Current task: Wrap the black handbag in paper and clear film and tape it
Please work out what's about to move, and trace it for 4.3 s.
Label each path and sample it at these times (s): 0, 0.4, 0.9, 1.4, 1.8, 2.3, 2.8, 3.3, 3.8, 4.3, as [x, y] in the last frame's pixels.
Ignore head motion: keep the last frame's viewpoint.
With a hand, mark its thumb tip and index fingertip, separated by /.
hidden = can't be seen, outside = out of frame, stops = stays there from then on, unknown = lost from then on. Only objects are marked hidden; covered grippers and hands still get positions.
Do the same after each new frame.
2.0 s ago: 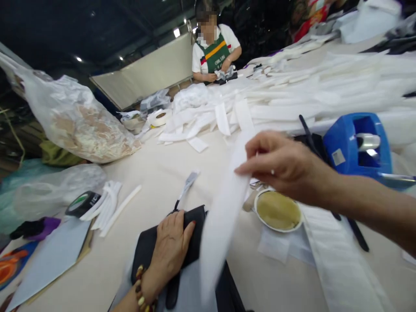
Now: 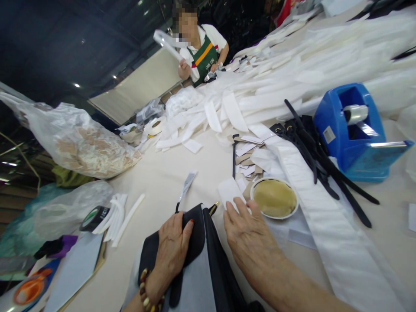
black handbag: [188, 269] [188, 262] [190, 257] [189, 258] [190, 253] [190, 252] [190, 253] [189, 258] [190, 264] [193, 267]
white foam wrapping strip: [235, 204] [244, 217] [244, 217] [244, 217] [244, 217] [244, 217] [244, 217] [244, 217] [244, 217] [242, 211]
right hand: [233, 232]/[220, 219] [211, 221]/[199, 216] [207, 221]/[200, 217] [206, 216]/[200, 218] [207, 222]/[203, 228] [205, 227]/[199, 230] [208, 229]/[203, 230] [206, 222]/[202, 224] [204, 225]/[195, 223] [234, 220]/[227, 198]

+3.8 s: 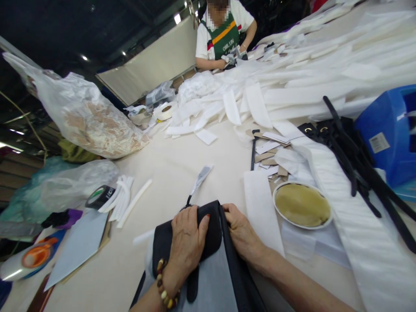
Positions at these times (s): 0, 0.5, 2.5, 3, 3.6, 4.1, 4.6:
black handbag: [203, 260] [205, 262] [197, 254] [201, 232] [203, 228] [201, 231] [200, 231]
white foam wrapping strip: [263, 221] [262, 213] [245, 223] stops
right hand: [220, 221]/[210, 218] [255, 222]/[248, 197] [216, 234]/[200, 224] [133, 251]/[141, 255] [141, 244]/[142, 244] [167, 231]/[162, 225] [179, 200]/[179, 203]

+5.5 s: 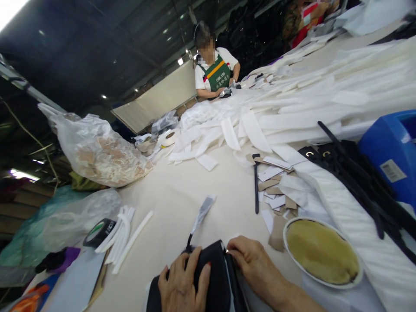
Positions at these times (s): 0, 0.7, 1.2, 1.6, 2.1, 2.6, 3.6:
black handbag: [198, 286] [198, 289] [201, 291] [199, 290] [198, 291] [199, 293] [201, 295]
left hand: [201, 267]/[201, 249] [190, 269]/[193, 252] [191, 268]/[192, 256] [192, 266]/[192, 254] [191, 266]/[192, 255] [193, 267]/[192, 255] [194, 266]/[192, 255]
right hand: [231, 250]/[226, 259] [238, 245]/[238, 255] [235, 250]/[229, 258] [232, 260]/[227, 260] [226, 273]/[220, 281] [223, 258]/[222, 271] [222, 259]/[219, 268]

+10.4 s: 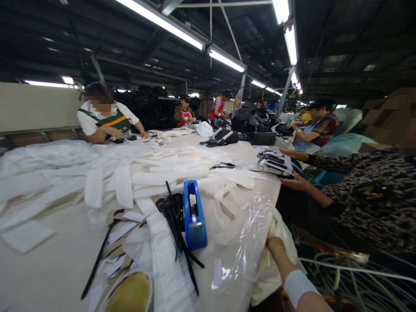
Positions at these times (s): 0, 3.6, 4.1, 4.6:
right hand: [263, 236]/[265, 237] [83, 160]/[82, 161] unknown

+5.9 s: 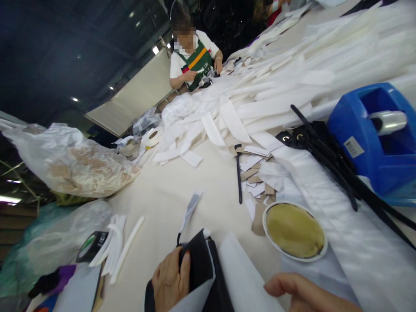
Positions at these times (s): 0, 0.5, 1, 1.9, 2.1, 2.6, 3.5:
black handbag: [192, 282] [191, 280] [191, 281] outside outside outside outside
white foam wrapping strip: hidden hidden [229, 273] outside outside outside outside
left hand: [190, 268]/[187, 253] [185, 271]/[187, 253] [183, 268]/[188, 252] [181, 254]/[183, 252] [184, 254]/[185, 253] [188, 252]/[184, 251] [189, 251]/[184, 251]

